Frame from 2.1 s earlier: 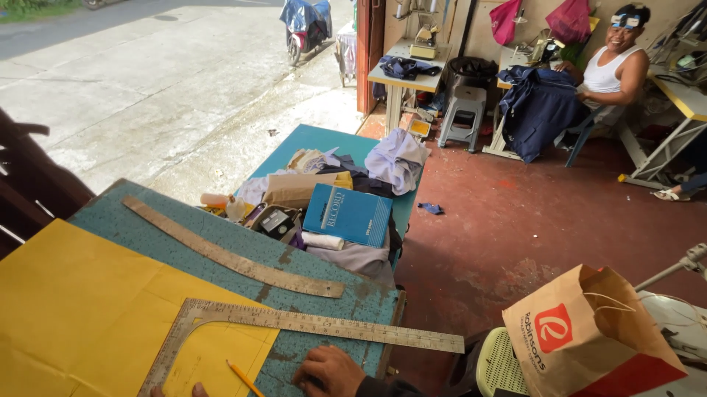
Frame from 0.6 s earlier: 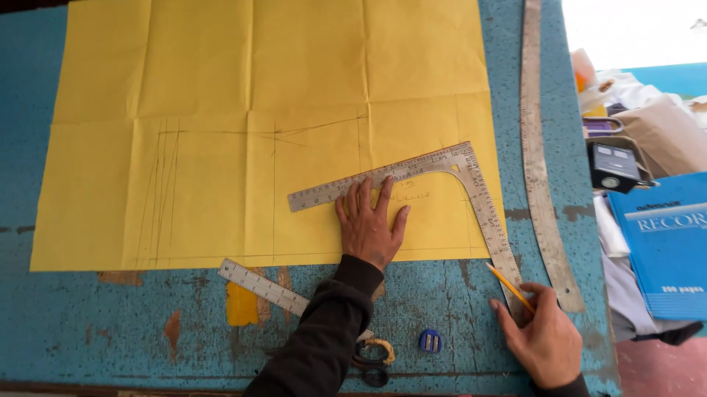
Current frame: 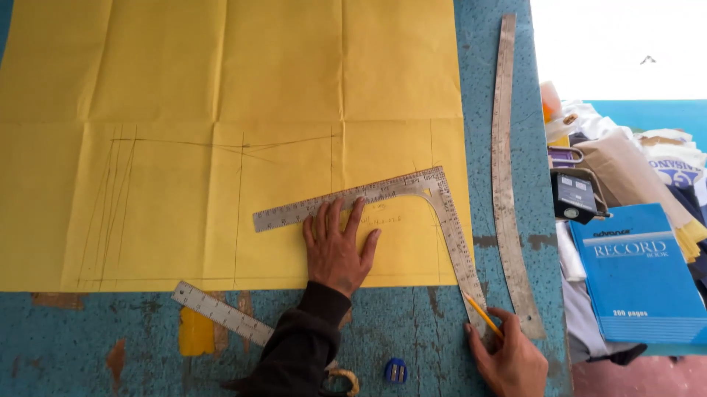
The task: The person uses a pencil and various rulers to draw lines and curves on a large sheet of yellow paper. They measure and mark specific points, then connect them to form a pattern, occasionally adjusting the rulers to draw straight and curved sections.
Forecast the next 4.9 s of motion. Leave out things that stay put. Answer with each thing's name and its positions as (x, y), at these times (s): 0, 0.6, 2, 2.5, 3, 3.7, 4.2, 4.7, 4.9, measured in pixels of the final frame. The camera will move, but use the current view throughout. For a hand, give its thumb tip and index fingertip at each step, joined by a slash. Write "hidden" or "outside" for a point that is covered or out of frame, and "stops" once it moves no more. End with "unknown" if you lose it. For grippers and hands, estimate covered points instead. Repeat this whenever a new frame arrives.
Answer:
yellow pencil: (484, 315) (478, 322) (477, 318) (466, 317) (464, 315) (461, 312) (464, 312) (476, 317) (479, 321)
right hand: (469, 332)/(492, 319) (463, 333)/(487, 320) (463, 330)/(485, 317) (458, 324)/(478, 316) (455, 292)/(476, 285) (449, 314)/(470, 309) (452, 317)/(474, 312) (459, 328)/(481, 314) (463, 329)/(485, 316)

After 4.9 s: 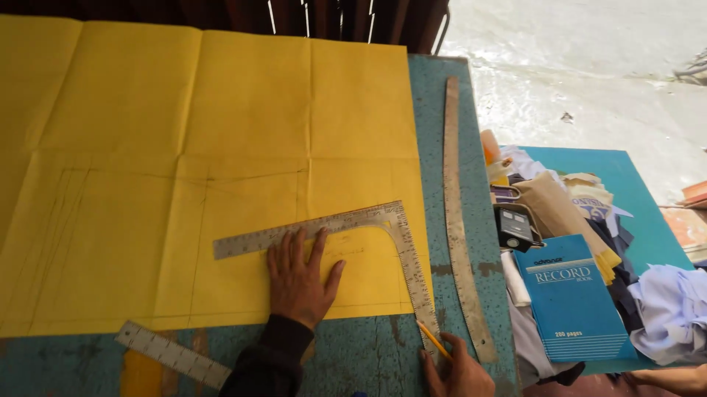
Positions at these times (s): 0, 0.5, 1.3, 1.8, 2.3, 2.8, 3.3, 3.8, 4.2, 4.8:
yellow pencil: (435, 342) (438, 340) (439, 342) (470, 305) (425, 224) (397, 200) (410, 246) (411, 244) (411, 247) (417, 238)
right hand: (420, 350)/(441, 336) (423, 350)/(444, 336) (424, 351)/(445, 336) (473, 327)/(478, 297) (422, 237)/(414, 213) (385, 201)/(380, 190) (397, 260)/(400, 236) (395, 261)/(400, 236) (395, 261)/(400, 237) (410, 243)/(404, 227)

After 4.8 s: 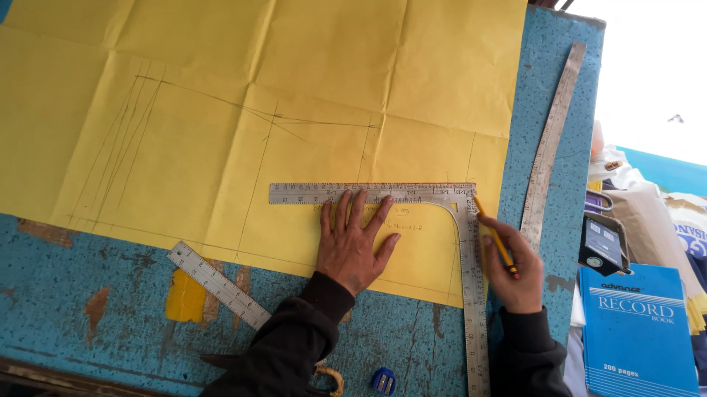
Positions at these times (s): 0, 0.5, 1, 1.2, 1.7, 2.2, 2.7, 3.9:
L-shaped metal square ruler: (462, 198) (450, 197) (433, 196) (431, 197) (461, 198) (465, 202) (463, 201) (415, 202)
yellow pencil: (495, 236) (463, 179) (444, 179) (439, 180) (526, 225) (494, 256) (492, 254) (425, 179)
right hand: (485, 240)/(483, 220) (457, 176)/(443, 174) (436, 176)/(425, 179) (431, 176)/(421, 181) (517, 229)/(508, 220) (466, 275)/(471, 246) (466, 274)/(471, 246) (418, 174)/(409, 183)

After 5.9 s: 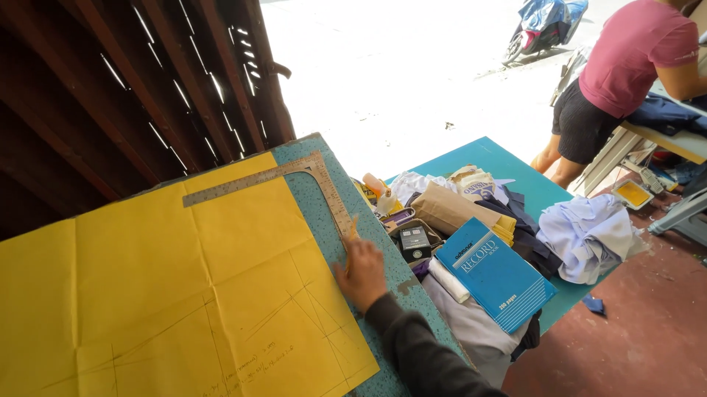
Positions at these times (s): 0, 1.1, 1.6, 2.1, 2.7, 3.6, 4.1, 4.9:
yellow pencil: (352, 229) (366, 270) (341, 304) (335, 345) (336, 355) (341, 355) (341, 348) (240, 285)
right hand: (336, 264)/(343, 239) (367, 296)/(356, 273) (343, 336)/(333, 311) (335, 374)/(322, 349) (340, 384)/(323, 358) (346, 388)/(328, 357) (341, 364)/(326, 346) (237, 285)/(232, 292)

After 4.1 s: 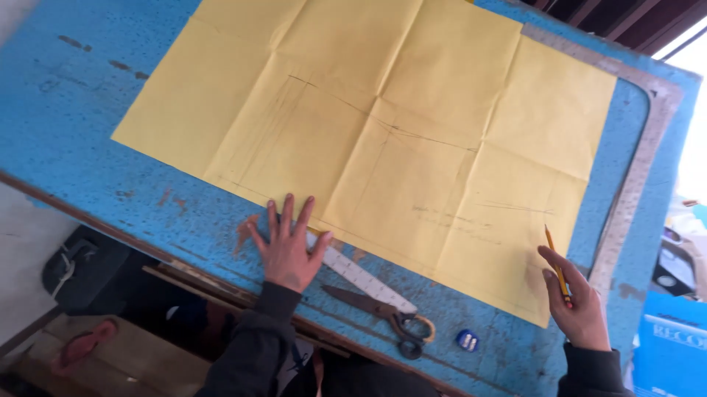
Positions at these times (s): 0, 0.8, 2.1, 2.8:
yellow pencil: (558, 267) (519, 143) stops
left hand: (329, 235)/(311, 201) (352, 208)/(329, 184) stops
right hand: (547, 276)/(541, 253) (519, 141)/(506, 142) stops

